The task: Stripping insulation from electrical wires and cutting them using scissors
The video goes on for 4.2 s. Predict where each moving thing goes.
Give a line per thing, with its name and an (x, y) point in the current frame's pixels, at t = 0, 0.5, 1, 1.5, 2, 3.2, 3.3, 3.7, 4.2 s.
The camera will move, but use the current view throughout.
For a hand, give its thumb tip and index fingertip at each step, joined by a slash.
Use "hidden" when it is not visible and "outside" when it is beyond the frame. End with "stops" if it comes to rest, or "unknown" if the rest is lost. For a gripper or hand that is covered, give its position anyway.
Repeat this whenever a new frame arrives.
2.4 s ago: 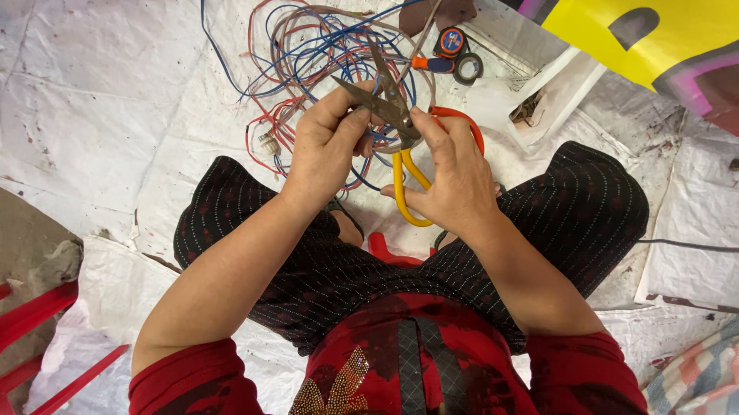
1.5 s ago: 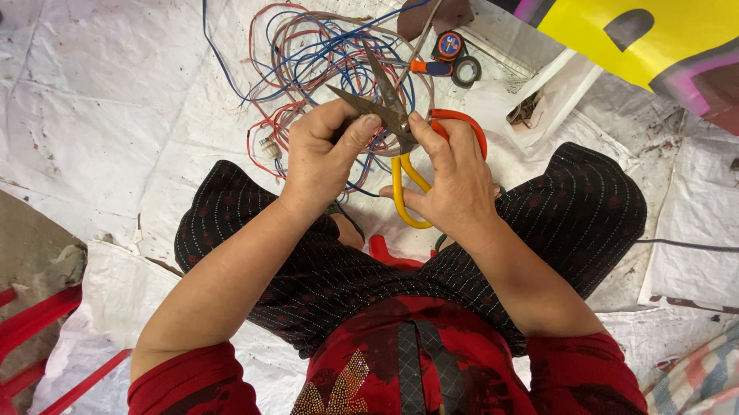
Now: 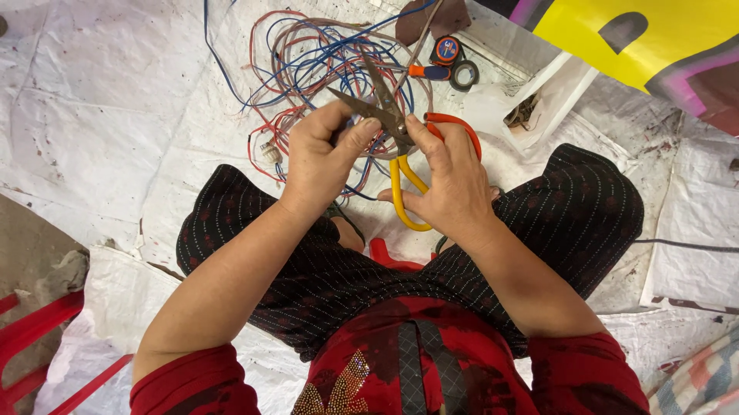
blue electrical wire: (369, 118) (369, 117) (367, 120) (375, 129) (379, 129) (383, 133) (386, 138) (387, 139) (382, 135)
left hand: (377, 122)/(371, 123) (380, 124)/(375, 113) (359, 119)/(374, 118) (379, 129)/(387, 125) (378, 130)/(389, 120) (385, 137)/(391, 143) (388, 141)/(391, 155) (394, 145)/(388, 158) (381, 142)/(388, 132)

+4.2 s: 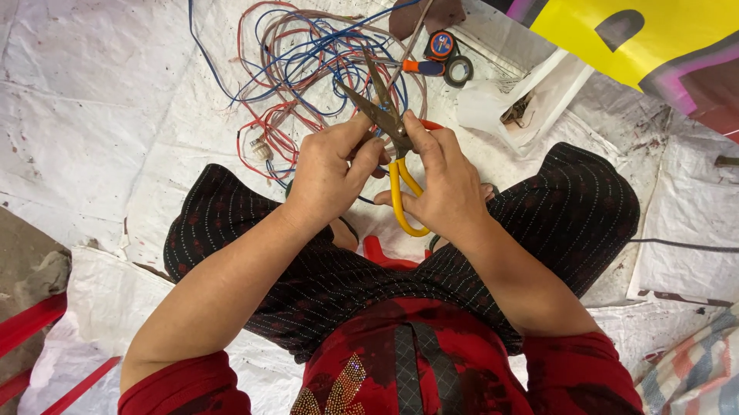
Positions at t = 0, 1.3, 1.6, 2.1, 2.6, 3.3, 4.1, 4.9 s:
scissors with yellow and red handles: (397, 135) (489, 119) (448, 111) (403, 132) (403, 132) (403, 132) (403, 132) (411, 127)
blue electrical wire: (378, 134) (415, 156) (376, 117) (362, 114) (366, 114) (368, 111) (368, 112) (362, 114)
left hand: (376, 142)/(384, 131) (404, 163)/(416, 162) (370, 127)/(386, 120) (358, 117)/(369, 112) (365, 124)/(369, 113) (368, 125)/(368, 114) (370, 123)/(363, 128) (360, 116)/(370, 117)
right hand: (374, 200)/(407, 112) (443, 151)/(476, 94) (405, 169)/(453, 86) (379, 194)/(408, 106) (383, 179)/(409, 108) (384, 177)/(410, 109) (385, 175)/(411, 109) (378, 180)/(418, 98)

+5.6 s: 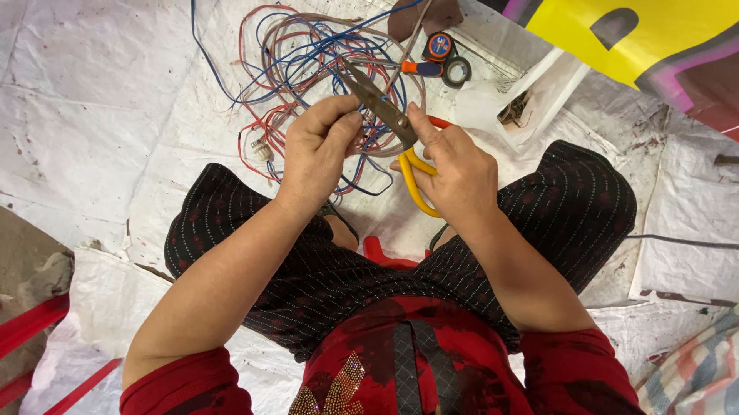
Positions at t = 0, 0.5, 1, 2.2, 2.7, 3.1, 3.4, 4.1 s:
left hand: (355, 117)/(367, 105) (356, 119)/(368, 100) (360, 127)/(366, 101) (372, 121)/(366, 128) (370, 123)/(365, 105) (369, 119)/(365, 125) (380, 122)/(371, 104) (380, 127)/(372, 118)
right hand: (392, 159)/(410, 117) (375, 188)/(411, 99) (377, 182)/(405, 103) (378, 178)/(409, 102) (373, 191)/(411, 101) stops

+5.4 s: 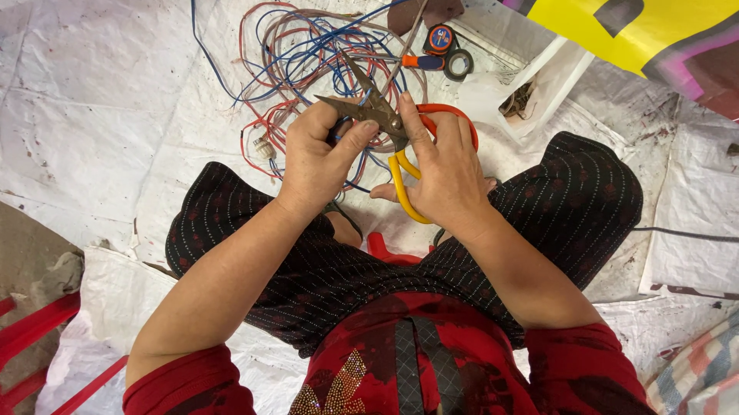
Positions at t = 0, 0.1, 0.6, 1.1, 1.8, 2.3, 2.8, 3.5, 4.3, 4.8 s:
scissors with yellow and red handles: (394, 126) (394, 126) (407, 123) (399, 129) (413, 121) (395, 126) stops
left hand: (375, 126)/(360, 131) (376, 124)/(358, 137) (355, 121)/(367, 115) (355, 119)/(368, 126) (350, 116)/(369, 105) (352, 120)/(366, 100) (364, 127)/(362, 103) (365, 129)/(364, 111) (366, 127)/(359, 131) (368, 126)/(361, 111)
right hand: (368, 190)/(403, 97) (367, 191)/(403, 97) (394, 163)/(416, 91) (400, 157)/(400, 102) (384, 176)/(419, 85) (377, 188)/(396, 99) (378, 193)/(395, 101) (378, 196)/(393, 102) (377, 192)/(395, 100) (374, 198)/(393, 104)

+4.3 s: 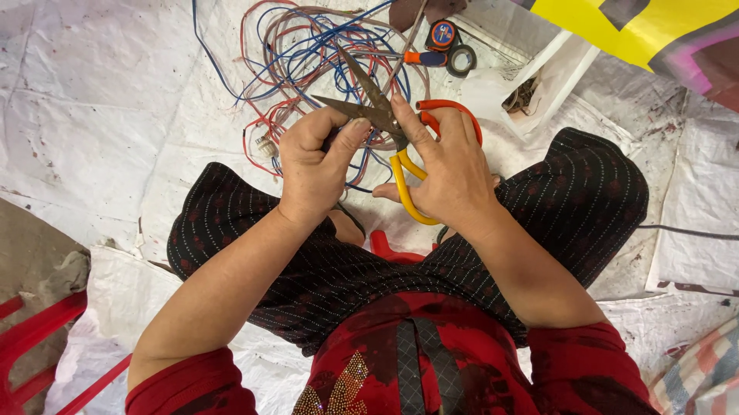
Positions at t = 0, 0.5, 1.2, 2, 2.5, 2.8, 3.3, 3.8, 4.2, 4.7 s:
left hand: (363, 128)/(357, 132) (365, 127)/(358, 112) (367, 127)/(359, 127) (350, 129)/(366, 104) (365, 130)/(365, 117) (366, 130)/(366, 119) (363, 130)/(363, 109) (363, 128)/(363, 113) (362, 129)/(361, 124) (366, 127)/(364, 126)
right hand: (376, 193)/(392, 101) (373, 198)/(391, 104) (375, 196)/(393, 103) (372, 192)/(398, 100) (370, 193)/(395, 102) (372, 194)/(394, 103) (373, 195)/(396, 100) (374, 195)/(393, 102) (377, 193)/(394, 105) (382, 165)/(392, 107)

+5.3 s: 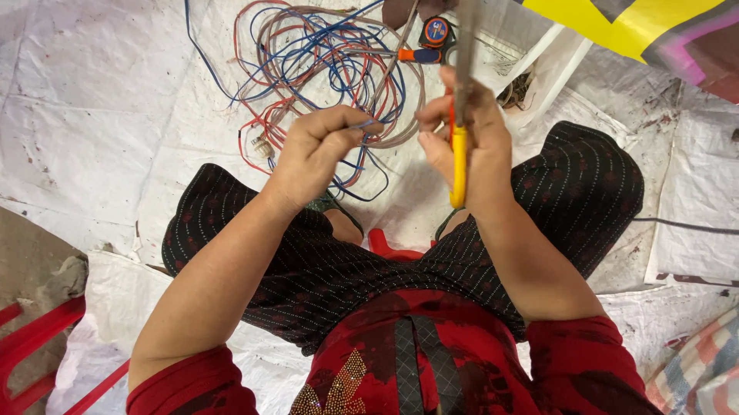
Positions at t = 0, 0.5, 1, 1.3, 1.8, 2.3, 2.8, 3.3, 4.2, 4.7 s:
scissors with yellow and red handles: (461, 104) (439, 116) (436, 119) (451, 109) (462, 96) (452, 106) (470, 114) (488, 108) (424, 101) (396, 113)
blue electrical wire: (363, 126) (398, 140) (400, 136) (393, 129) (402, 134) (402, 137) (407, 141) (398, 139) (366, 97) (359, 86)
left hand: (355, 137)/(377, 128) (389, 149)/(401, 153) (388, 138)/(388, 134) (386, 130)/(386, 126) (392, 142)/(391, 135) (390, 137)/(392, 136) (395, 146)/(405, 130) (407, 171)/(394, 135) (359, 111)/(367, 97) (348, 110)/(359, 87)
right hand: (421, 137)/(444, 75) (410, 150)/(430, 83) (406, 150)/(426, 87) (413, 140)/(441, 79) (422, 132)/(453, 67) (415, 144)/(436, 80) (429, 141)/(455, 85) (441, 137)/(472, 77) (392, 154)/(428, 69) (386, 163)/(402, 84)

